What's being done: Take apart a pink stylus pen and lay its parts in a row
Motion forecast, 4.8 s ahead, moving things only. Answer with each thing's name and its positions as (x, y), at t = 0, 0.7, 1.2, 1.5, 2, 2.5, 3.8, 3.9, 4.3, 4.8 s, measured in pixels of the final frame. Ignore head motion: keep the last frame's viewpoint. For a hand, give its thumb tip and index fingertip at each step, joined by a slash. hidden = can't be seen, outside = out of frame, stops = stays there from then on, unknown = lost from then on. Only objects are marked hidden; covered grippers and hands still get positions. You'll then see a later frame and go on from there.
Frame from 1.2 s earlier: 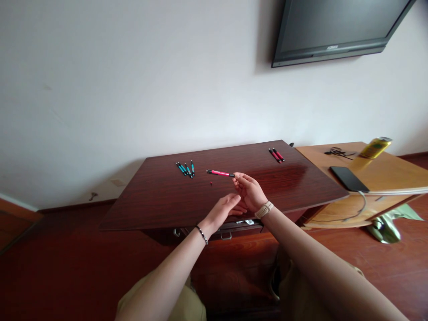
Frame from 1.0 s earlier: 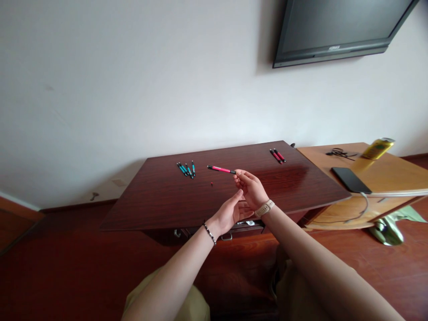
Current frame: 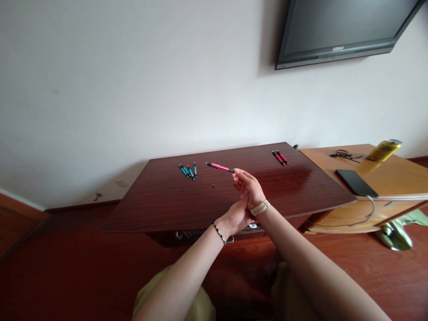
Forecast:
pink pen barrel: (218, 167) (218, 174) (215, 198) (216, 198) (217, 197) (219, 197) (224, 194) stops
black pen grip section: (232, 170) (233, 175) (227, 196) (227, 196) (227, 196) (227, 196) (239, 195) stops
left hand: (247, 189)/(263, 197) (227, 183)/(222, 177) (218, 200)/(220, 201) (216, 201)/(220, 202) (217, 202)/(219, 205) (216, 199)/(217, 201) (218, 194)/(218, 197) (218, 194)/(217, 197) (216, 192)/(214, 202) (216, 190)/(211, 205)
right hand: (236, 172)/(236, 171) (238, 175)/(238, 175) (231, 198)/(226, 196) (224, 201)/(221, 200) (222, 202)/(222, 201) (231, 198)/(229, 198) (241, 197)/(239, 195) stops

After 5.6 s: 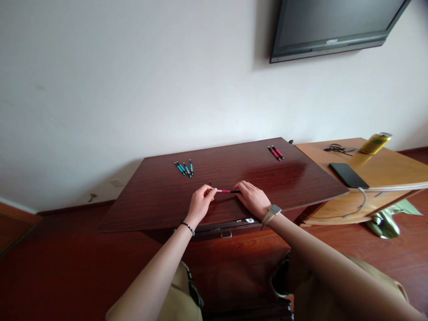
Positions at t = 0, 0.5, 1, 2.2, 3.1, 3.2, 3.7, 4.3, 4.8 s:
pink pen barrel: (221, 191) (216, 192) (207, 187) (216, 187) (211, 182) (210, 181) (219, 183) (227, 185) (220, 182)
black pen grip section: (235, 192) (236, 192) (239, 189) (251, 183) stops
thin white ink refill: hidden (228, 192) (228, 188) (240, 180) stops
left hand: (216, 189)/(215, 195) (209, 185)/(207, 201) (199, 181)/(197, 198) (210, 181)/(206, 196) (204, 177)/(201, 191) (204, 177)/(200, 191) (211, 180)/(208, 193) (226, 193)/(222, 202) (219, 189)/(217, 200)
right hand: (237, 193)/(236, 192) (237, 193)/(237, 193) (241, 190)/(240, 189) (232, 181)/(228, 184) (233, 183)/(231, 182) (233, 183)/(234, 184) (225, 181)/(227, 187) (224, 185)/(225, 180) (221, 198)/(222, 176)

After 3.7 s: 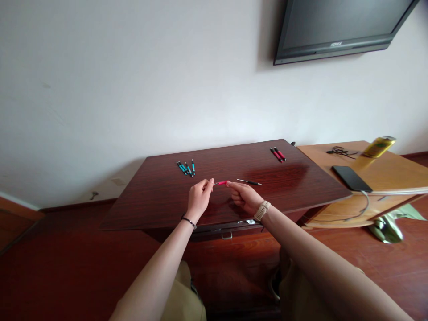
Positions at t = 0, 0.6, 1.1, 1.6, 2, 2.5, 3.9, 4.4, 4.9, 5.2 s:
pink pen barrel: (221, 183) (229, 186) (222, 183) (225, 183) (223, 181) (220, 182) (220, 183) stops
left hand: (213, 180)/(210, 193) (228, 194)/(223, 202) (221, 189)/(219, 200) (219, 193)/(218, 203) (218, 196)/(216, 204) (220, 198)/(219, 204) (219, 198)/(218, 203) (219, 198)/(218, 203) (218, 194)/(219, 193) (219, 195)/(221, 196)
right hand: (227, 182)/(229, 187) (226, 185)/(227, 181) (222, 198)/(223, 176) (222, 196)/(225, 178) (223, 193)/(223, 175) (218, 191)/(219, 177) (219, 192)/(220, 179) (218, 191)/(219, 177) (224, 193)/(219, 173) (222, 198)/(216, 176)

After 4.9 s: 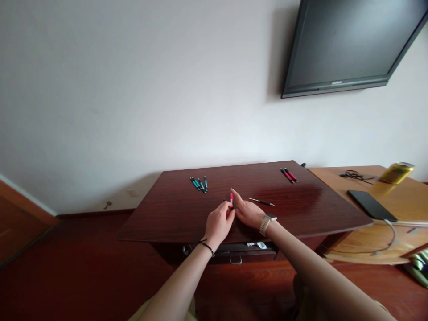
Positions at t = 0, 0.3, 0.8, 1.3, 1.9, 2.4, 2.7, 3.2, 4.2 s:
left hand: (232, 211)/(233, 210) (233, 212)/(235, 213) (233, 210)/(235, 209) (233, 207)/(236, 209) (234, 206)/(237, 208) (232, 219)/(238, 218) (233, 223)/(239, 224) (235, 219)/(240, 220) (237, 219)/(241, 220)
right hand: (238, 210)/(233, 190) (236, 215)/(230, 193) (238, 216)/(229, 195) (240, 208)/(232, 204) (239, 208)/(237, 210) (240, 205)/(240, 209) (241, 202)/(241, 206) stops

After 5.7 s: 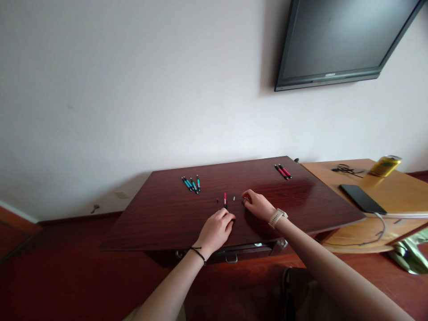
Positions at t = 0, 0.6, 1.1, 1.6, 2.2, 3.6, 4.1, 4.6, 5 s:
black pen grip section: hidden hidden hidden hidden hidden hidden hidden (265, 194) (248, 200)
thin white ink refill: (249, 194) (249, 194) (249, 194) (249, 194) (249, 194) hidden (253, 192) (255, 192) (239, 203)
left hand: (231, 222)/(236, 221) (232, 220)/(236, 220) (230, 222)/(235, 222) (231, 223)/(235, 223) (231, 222)/(235, 222) (231, 222)/(236, 221) (231, 222)/(236, 221) (231, 222)/(236, 221) (224, 210)/(223, 208)
right hand: (247, 201)/(244, 198) (248, 201)/(248, 199) (251, 202)/(250, 200) (245, 200)/(244, 199) (248, 203)/(247, 199) (244, 199)/(243, 196) (260, 196)/(258, 191) (270, 195)/(269, 196) (255, 200)/(253, 200)

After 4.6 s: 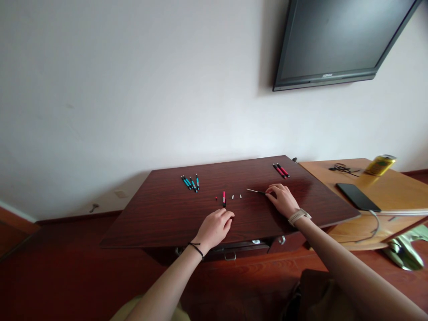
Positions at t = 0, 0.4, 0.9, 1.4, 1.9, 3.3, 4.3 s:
black pen grip section: (263, 193) (246, 198) (236, 201) (243, 200) (269, 193) (272, 192) (272, 192)
thin white ink refill: (253, 190) (237, 200) (227, 203) (231, 202) (232, 202) (231, 203) (203, 192)
left hand: (229, 220)/(234, 219) (223, 207)/(222, 206) (221, 205)/(221, 206) (219, 205)/(219, 207) (219, 205)/(219, 207) (219, 205)/(219, 206) (193, 196)/(193, 198)
right hand: (268, 194)/(267, 194) (253, 198)/(251, 198) (240, 200)/(237, 200) (249, 200)/(246, 200) (275, 193)/(273, 193) (241, 201)/(237, 200) (256, 202)/(255, 204)

